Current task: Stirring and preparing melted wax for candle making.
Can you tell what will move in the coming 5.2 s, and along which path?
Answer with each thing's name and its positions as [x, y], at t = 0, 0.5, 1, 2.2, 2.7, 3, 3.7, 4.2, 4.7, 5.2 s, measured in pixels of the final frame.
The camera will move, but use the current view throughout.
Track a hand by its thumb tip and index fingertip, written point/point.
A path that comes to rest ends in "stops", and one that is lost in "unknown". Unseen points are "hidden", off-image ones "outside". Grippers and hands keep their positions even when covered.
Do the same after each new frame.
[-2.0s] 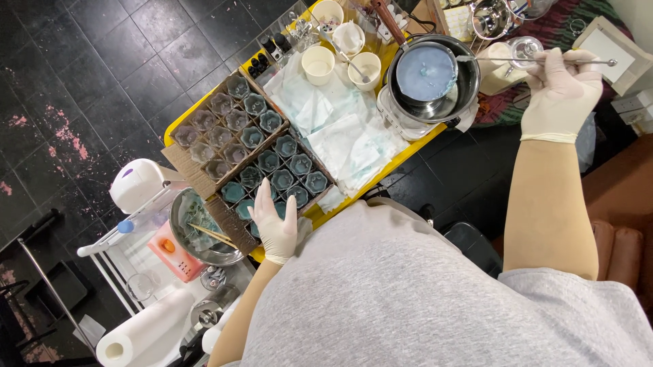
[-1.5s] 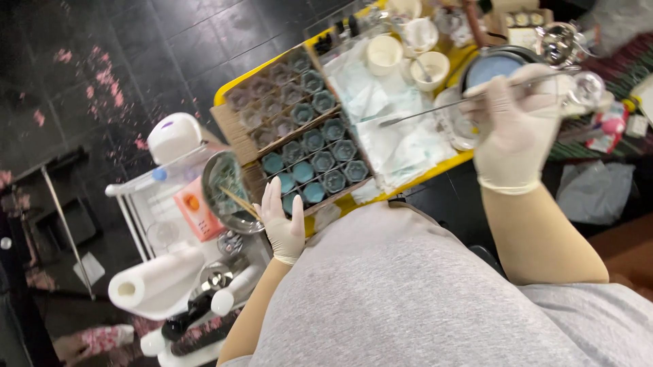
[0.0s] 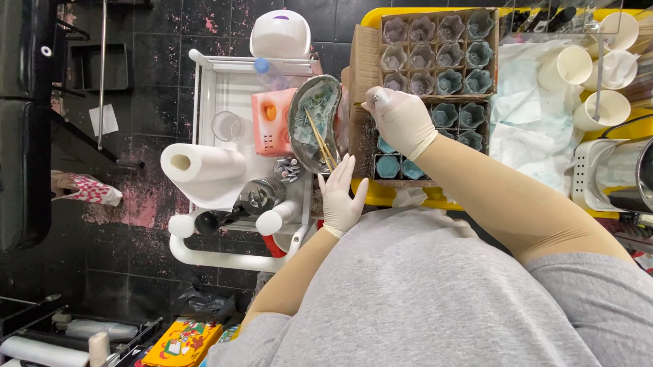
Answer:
long metal stirring spatula: [371, 102] [377, 109] [369, 109] [366, 102] [367, 101] [369, 104] [374, 102] [357, 107] [376, 97] [368, 96]
right hand: [366, 104]/[373, 103] [368, 116]/[378, 113] [367, 113]/[372, 113] [362, 103]/[369, 102] [363, 103]/[368, 100] [361, 106]/[369, 103] [364, 104]/[375, 101] [353, 112]/[365, 111] [367, 102]/[375, 97] [358, 101]/[369, 98]

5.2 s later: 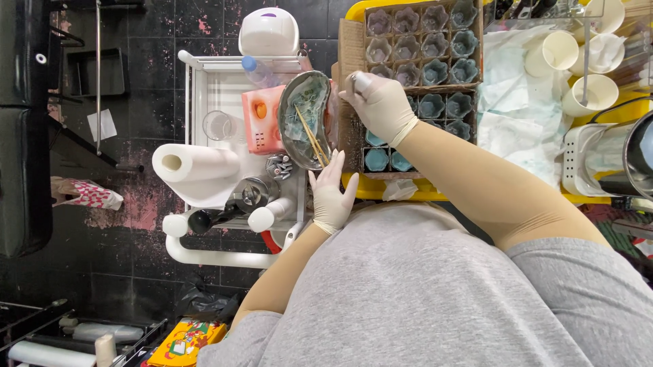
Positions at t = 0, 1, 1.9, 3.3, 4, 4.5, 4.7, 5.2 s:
long metal stirring spatula: [351, 88] outside outside outside outside outside outside outside
small wooden-handled pan of blue wax: [651, 143] [651, 143] [609, 146] [621, 152] [622, 156] [633, 153] stops
left hand: [357, 176]/[341, 151] [497, 146]/[519, 119] [564, 78]/[564, 80] [508, 140]/[516, 134] [520, 165]/[509, 153] [530, 162]/[517, 157] stops
right hand: [342, 93]/[353, 90] outside outside outside outside outside outside outside

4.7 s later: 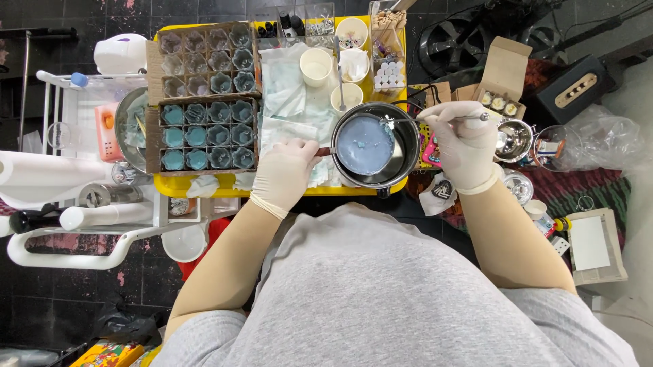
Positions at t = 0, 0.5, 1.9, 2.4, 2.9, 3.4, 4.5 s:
long metal stirring spatula: [434, 119] [443, 107] [440, 145] [428, 149] [426, 143] [417, 140] [418, 150]
right hand: [430, 120]/[445, 115] [441, 102]/[459, 99] [441, 145]/[460, 145] [423, 147]/[431, 155] [419, 139]/[428, 146] [405, 137]/[419, 139] [407, 146]/[419, 150]

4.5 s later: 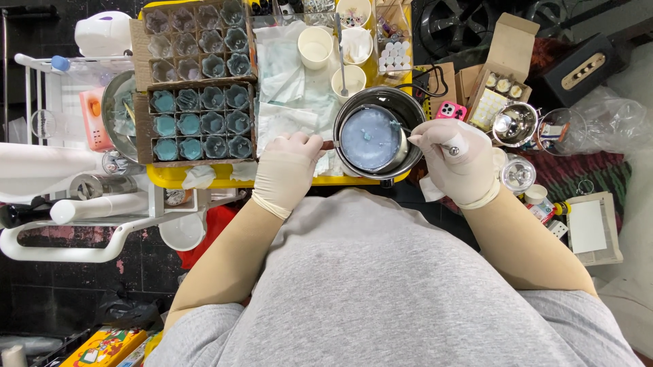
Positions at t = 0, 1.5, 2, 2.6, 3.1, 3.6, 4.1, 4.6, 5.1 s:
long metal stirring spatula: [425, 141] [473, 110] [457, 110] [465, 106] [457, 104] [450, 121] [438, 134] [433, 117] [432, 120]
right hand: [414, 136]/[427, 141] [479, 100]/[500, 100] [468, 94]/[482, 95] [476, 92]/[492, 90] [464, 92]/[483, 91] [447, 119]/[461, 126] [428, 130]/[440, 129] [446, 102]/[456, 98] [443, 104]/[453, 98]

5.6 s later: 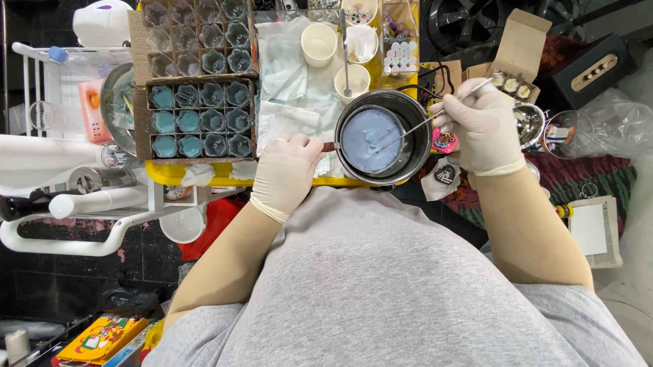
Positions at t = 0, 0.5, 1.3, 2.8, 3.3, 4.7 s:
long metal stirring spatula: [436, 115] [432, 118] [415, 114] [421, 137] [421, 140] [472, 107]
right hand: [449, 96]/[460, 92] [439, 98]/[451, 96] [412, 115]/[422, 116] [412, 131]/[420, 136] [413, 135]/[421, 139] [481, 93]/[500, 89]

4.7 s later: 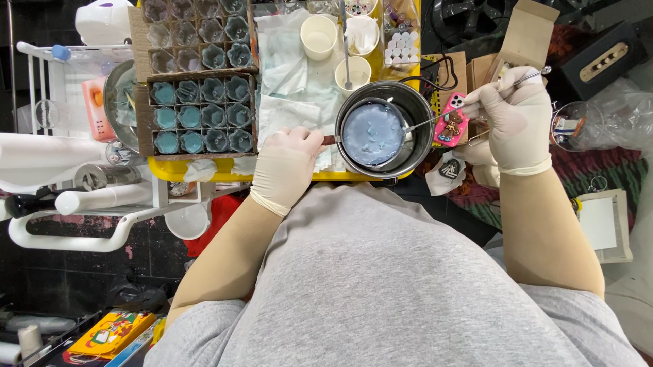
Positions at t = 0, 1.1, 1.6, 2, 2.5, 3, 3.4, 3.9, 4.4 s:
long metal stirring spatula: [475, 101] [482, 94] [464, 94] [459, 95] [480, 89] [462, 88] [475, 82] [467, 82] [461, 83]
right hand: [485, 87]/[504, 83] [492, 79]/[513, 81] [485, 72]/[496, 71] [473, 76]/[486, 75] [497, 66]/[512, 68] [471, 65]/[486, 64] [488, 57]/[505, 59] [479, 57]/[495, 58] [473, 61]/[488, 60]

